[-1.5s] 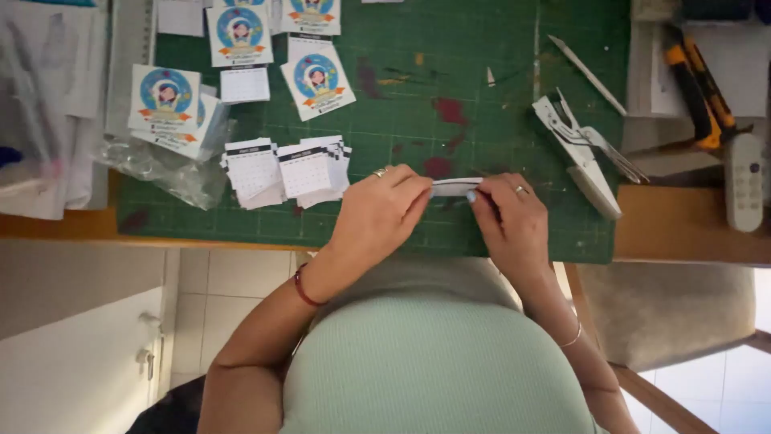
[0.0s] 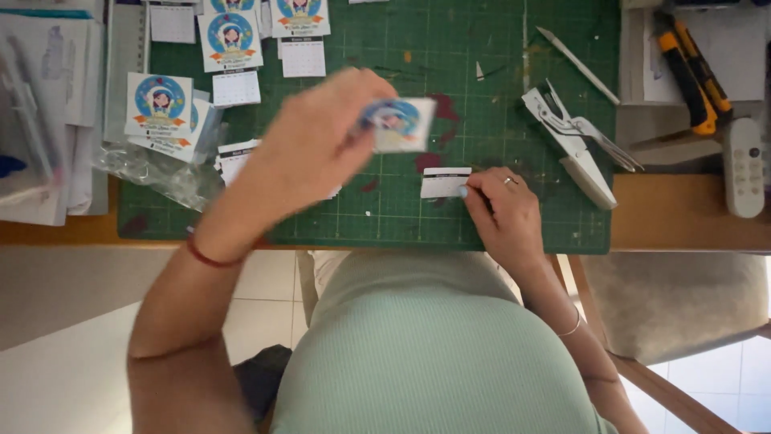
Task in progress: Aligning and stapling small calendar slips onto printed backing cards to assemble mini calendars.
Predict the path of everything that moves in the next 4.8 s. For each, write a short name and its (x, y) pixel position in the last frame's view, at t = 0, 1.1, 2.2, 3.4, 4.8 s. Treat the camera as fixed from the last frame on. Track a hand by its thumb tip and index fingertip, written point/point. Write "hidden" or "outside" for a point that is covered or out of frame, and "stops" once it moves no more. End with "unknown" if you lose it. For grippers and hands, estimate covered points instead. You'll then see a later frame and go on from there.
small calendar slip stack: (446, 183) (446, 195) (462, 192) (464, 197) (470, 197)
printed backing card: (398, 124) (442, 157) (451, 149) (446, 144) (444, 151)
left hand: (367, 128)/(389, 108) (429, 166)/(427, 138) (452, 176)/(451, 176) (448, 171)/(446, 180) (451, 178)/(445, 185)
right hand: (469, 188)/(467, 190) (467, 201)/(467, 205) (474, 185)/(467, 185) (471, 190)/(464, 192) (487, 176)/(489, 161)

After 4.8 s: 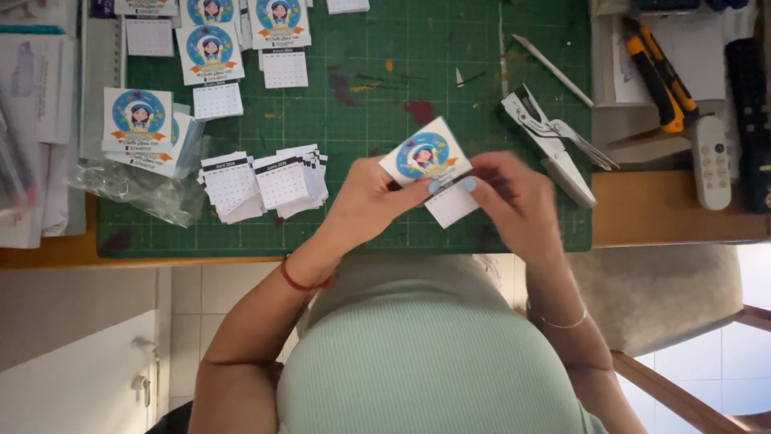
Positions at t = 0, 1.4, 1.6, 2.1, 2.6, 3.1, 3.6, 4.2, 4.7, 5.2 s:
small calendar slip stack: (453, 201) (440, 159) (441, 160) (445, 165) (446, 164) (446, 173) (452, 171) (455, 170) (451, 138) (468, 154)
printed backing card: (425, 158) (389, 118) (389, 119) (393, 124) (398, 124) (403, 122) (409, 122) (418, 117) (440, 70) (432, 100)
metal plier stapler: (552, 143) (505, 215) (492, 211) (479, 191) (476, 182) (479, 183) (472, 191) (475, 187) (464, 159) (486, 177)
left hand: (434, 184)/(428, 191) (403, 151)/(407, 148) (411, 147)/(412, 152) (416, 149)/(417, 155) (409, 155)/(410, 166) (415, 165)/(406, 192) (416, 163)/(409, 195) (418, 172)/(412, 194) (491, 202)/(457, 127) (418, 135)/(410, 86)
right hand: (469, 180)/(470, 166) (518, 265)/(501, 213) (507, 261)/(489, 203) (489, 238)/(477, 170) (488, 216)/(477, 173) (483, 217)/(475, 180) (479, 227)/(473, 186) (471, 220)/(470, 202) (435, 197)/(441, 182) (482, 204)/(494, 179)

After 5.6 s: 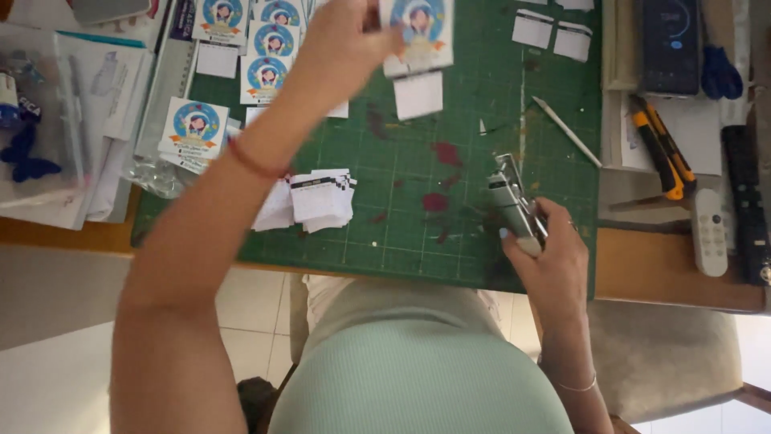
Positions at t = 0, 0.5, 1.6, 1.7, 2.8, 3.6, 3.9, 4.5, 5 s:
small calendar slip stack: (418, 94) (383, 70) stops
printed backing card: (417, 27) (386, 22) (381, 32) stops
metal plier stapler: (518, 205) (544, 212) (575, 245) (580, 248) (560, 213) (549, 211) stops
printed backing card: (193, 129) (193, 129) (193, 129) (193, 129) (193, 129) (183, 138) (179, 129) (190, 143) (182, 145)
left hand: (406, 30)/(397, 38) (366, 21)/outside (507, 297)/(504, 286) (509, 304)/(508, 291) (366, 273)/(382, 251) (176, 150)/(173, 79) (166, 143)/(175, 106) (181, 147)/(187, 121) (174, 164)/(183, 118)
right hand: (507, 236)/(536, 204) (527, 240)/(562, 213) (507, 265)/(545, 228) (512, 275)/(547, 231) (553, 244)/(580, 201) (543, 244)/(570, 200) (541, 246)/(566, 202) (534, 251)/(556, 206) (531, 250)/(551, 206)

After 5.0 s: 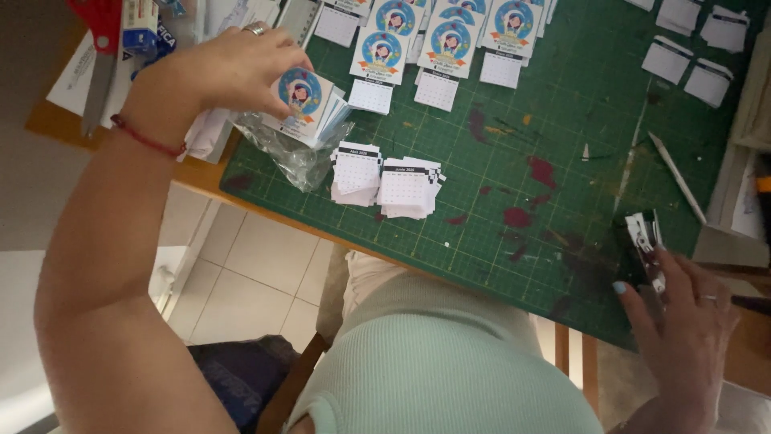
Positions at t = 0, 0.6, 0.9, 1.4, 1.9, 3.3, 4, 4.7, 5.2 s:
printed backing card: (298, 99) (288, 104) (286, 99) (291, 86) (393, 84) (477, 131) (508, 180) stops
small bunch of printed backing cards: hidden hidden hidden (294, 94) (393, 90) (446, 128) stops
white craft knife: (677, 177) (677, 177) (677, 177) (677, 177) (677, 177) (677, 177) (676, 168) (662, 96) (644, 36)
left hand: (288, 116)/(306, 72) (287, 108)/(292, 84) (282, 101)/(290, 83) (284, 85)/(294, 76) (379, 77)/(389, 63) (476, 116)/(479, 119) (572, 136)/(583, 109) (747, 320)/outside outside
right hand: (626, 292)/(664, 252) (626, 291)/(661, 253) (627, 292)/(663, 253) (630, 292)/(663, 257) (610, 267)/(642, 221) (619, 286)/(641, 238) (691, 189)/(707, 184) (675, 114)/(687, 111) (660, 54)/(663, 51)

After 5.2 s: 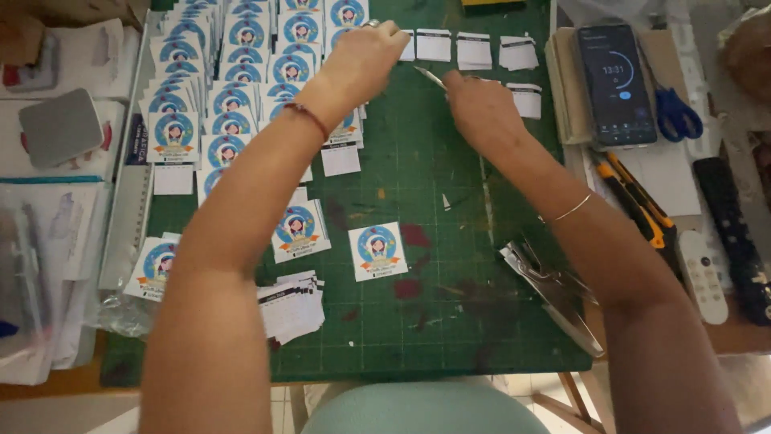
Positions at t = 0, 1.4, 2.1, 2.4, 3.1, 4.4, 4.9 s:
white craft knife: (440, 82) (491, 177) (501, 216) stops
small calendar slip stack: (404, 46) hidden (437, 342) (428, 342) stops
left hand: (378, 54)/(401, 43) (418, 114)/(434, 112) (423, 384)/(443, 369) (398, 354)/(398, 324) (402, 347)/(411, 337) (405, 346)/(407, 342) (404, 351)/(404, 352)
right hand: (455, 95)/(457, 91) (503, 183)/(506, 180) (455, 336)/(445, 326) (452, 341)/(444, 335) (445, 344)/(436, 330) (445, 340)/(439, 336) (448, 347)/(442, 341)

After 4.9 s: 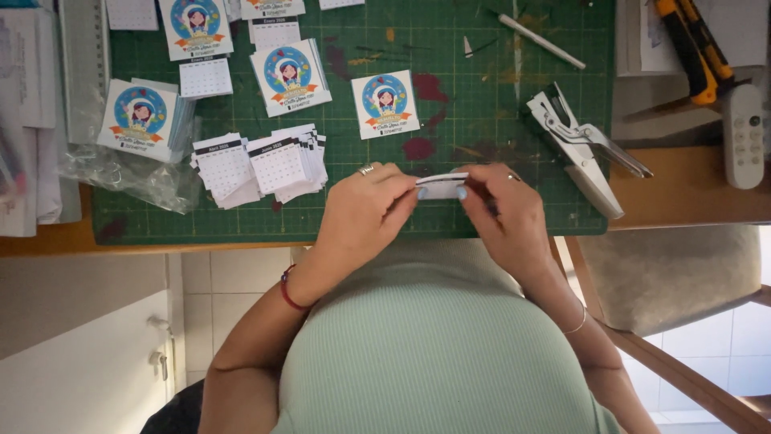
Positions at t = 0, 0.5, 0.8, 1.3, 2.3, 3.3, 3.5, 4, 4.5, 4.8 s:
printed backing card: (385, 104) (385, 104) (385, 104) (385, 104) (385, 104) (403, 107) (397, 109) (426, 140) stops
small calendar slip stack: (441, 186) (439, 180) (440, 180) (440, 182) (439, 177) (460, 174) (459, 175) (434, 193) stops
left hand: (418, 192)/(418, 196) (413, 184)/(420, 182) (416, 186)/(424, 178) (413, 189)/(423, 180) (413, 183)/(415, 183) (368, 113)/(406, 65) (376, 124)/(389, 76) (412, 158)/(425, 132) (414, 166)/(372, 97) (412, 160)/(413, 128)
right hand: (465, 189)/(459, 184) (463, 179)/(454, 175) (463, 181)/(454, 178) (462, 182)/(453, 176) (463, 180)/(459, 178) (486, 177)/(485, 182) (484, 179)/(483, 182) (461, 190)/(456, 189) (457, 190)/(457, 198) (454, 191)/(457, 200)

